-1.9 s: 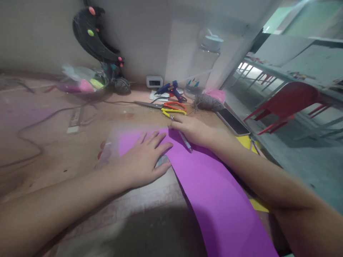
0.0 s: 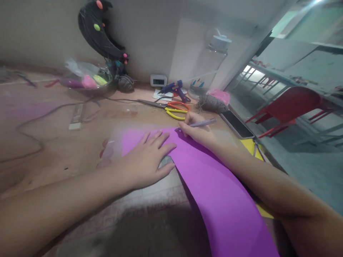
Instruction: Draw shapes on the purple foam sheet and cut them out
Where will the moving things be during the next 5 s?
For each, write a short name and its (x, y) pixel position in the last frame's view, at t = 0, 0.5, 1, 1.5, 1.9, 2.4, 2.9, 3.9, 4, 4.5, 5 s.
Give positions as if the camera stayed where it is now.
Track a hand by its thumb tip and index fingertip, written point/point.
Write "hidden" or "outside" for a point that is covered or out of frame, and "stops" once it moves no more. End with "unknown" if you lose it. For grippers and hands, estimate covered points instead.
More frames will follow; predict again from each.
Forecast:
lavender pen: (199, 124) (199, 125) (200, 124) (208, 122) (205, 123) (202, 121) (205, 120) (212, 117) (214, 116) (212, 115) (209, 117)
right hand: (178, 123)/(186, 126) (179, 122)/(187, 125) (181, 121)/(189, 125) (191, 120)/(199, 124) (186, 119)/(189, 122) (182, 121)/(190, 124) (188, 121)/(193, 123) (191, 117)/(197, 122) (192, 115)/(199, 122) (191, 117)/(197, 122) (191, 120)/(197, 123)

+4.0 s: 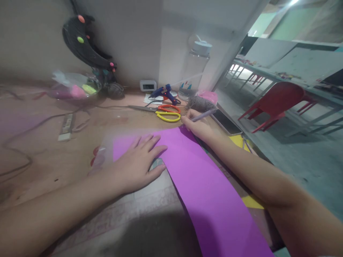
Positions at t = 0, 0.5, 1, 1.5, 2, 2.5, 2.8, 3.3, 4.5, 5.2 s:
purple foam sheet: (198, 181) (198, 181) (198, 181) (198, 181) (198, 181) (198, 181) (197, 180) (208, 174) (183, 187) (181, 183)
lavender pen: (202, 116) (200, 116) (197, 117) (198, 114) (218, 104) (197, 122) (207, 130) (199, 130) (221, 117) (222, 115)
left hand: (165, 165)/(166, 149) (165, 165)/(165, 149) (165, 165)/(165, 148) (165, 165)/(165, 148) (165, 165)/(166, 148) (164, 164)/(166, 148) (164, 165)/(168, 148) (164, 163)/(166, 149) (187, 162)/(184, 155) (187, 162)/(188, 152)
right hand: (181, 117)/(188, 123) (181, 119)/(187, 123) (181, 121)/(187, 124) (188, 123)/(192, 125) (192, 106)/(194, 113) (188, 118)/(188, 116) (191, 133)/(190, 131) (184, 132)/(184, 130) (201, 114)/(199, 111) (199, 115)/(198, 113)

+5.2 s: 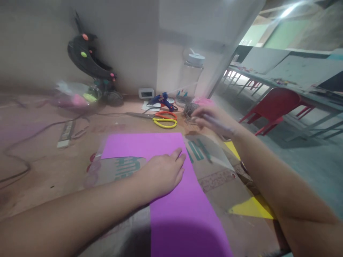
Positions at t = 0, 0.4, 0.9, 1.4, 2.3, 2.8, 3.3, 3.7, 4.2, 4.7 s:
lavender pen: (214, 122) (197, 145) (197, 145) (193, 146) (192, 142) (181, 140) (185, 137) (181, 139) (185, 139) (196, 122)
right hand: (193, 122)/(192, 120) (185, 142)/(182, 142) (183, 138)/(181, 139) (183, 139)/(180, 141) (179, 137)/(177, 137) (174, 130)/(170, 133) (175, 134)/(171, 136) (170, 133)/(167, 135) (169, 134)/(166, 136) (182, 120)/(180, 119)

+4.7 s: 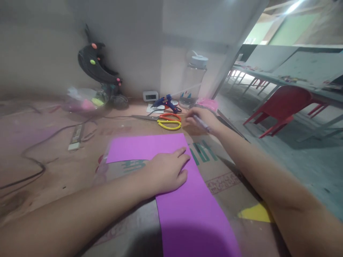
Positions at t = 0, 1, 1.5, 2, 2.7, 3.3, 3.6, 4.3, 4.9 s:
purple foam sheet: (181, 194) (181, 194) (181, 194) (181, 194) (181, 194) (181, 194) (181, 194) (181, 194) (181, 184)
lavender pen: (200, 123) (188, 117) (202, 125) (202, 131) (202, 131) (202, 132) (202, 133) (201, 133) (223, 100)
left hand: (184, 170)/(188, 160) (182, 141)/(184, 151) (190, 155)/(190, 158) (191, 157)/(190, 157) (190, 156)/(190, 159) (191, 158)/(189, 160) (191, 158)/(189, 161) (192, 157)/(189, 160) (170, 156)/(170, 140)
right hand: (187, 121)/(185, 120) (165, 122)/(180, 133) (216, 77)/(213, 106) (209, 85)/(214, 102) (210, 84)/(216, 104) (211, 91)/(214, 103) (210, 94)/(215, 103) (207, 94)/(212, 104) (243, 65)/(234, 65)

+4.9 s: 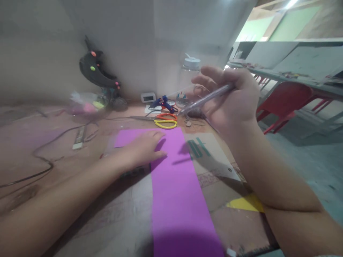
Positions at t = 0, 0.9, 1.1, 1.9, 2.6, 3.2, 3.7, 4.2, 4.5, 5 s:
purple foam sheet: (176, 178) (176, 179) (176, 180) (183, 184) (187, 185) stops
lavender pen: (206, 99) (201, 129) (198, 138) (193, 146) (192, 130) (198, 135) (194, 136) (201, 133) (198, 136) (196, 132)
left hand: (166, 153)/(166, 138) (156, 152)/(152, 136) (155, 143)/(149, 129) (153, 153)/(147, 141) (160, 157)/(157, 146) (161, 156)/(162, 146) stops
right hand: (221, 68)/(211, 69) (187, 127)/(181, 131) (183, 132)/(179, 134) (181, 141)/(176, 144) (189, 119)/(178, 124) (178, 135)/(184, 134) (176, 137)/(184, 139) (188, 126)/(185, 126) (189, 127)/(186, 122) (191, 124)/(189, 125)

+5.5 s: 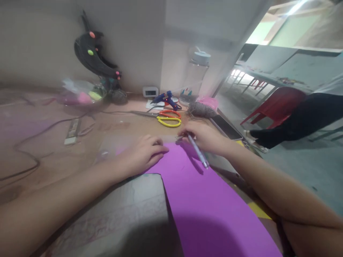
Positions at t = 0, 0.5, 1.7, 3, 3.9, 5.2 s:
lavender pen: (197, 151) (189, 157) (191, 158) (216, 121) (197, 132) (195, 134)
left hand: (164, 154)/(168, 153) (163, 156)/(168, 153) (164, 156)/(168, 152) (163, 156)/(164, 148) (163, 160)/(151, 146) (161, 154)/(159, 147)
right hand: (182, 140)/(179, 137) (179, 142)/(173, 145) (180, 143)/(177, 146) (195, 112)/(189, 122) (173, 132)/(179, 134) (178, 137)/(180, 140)

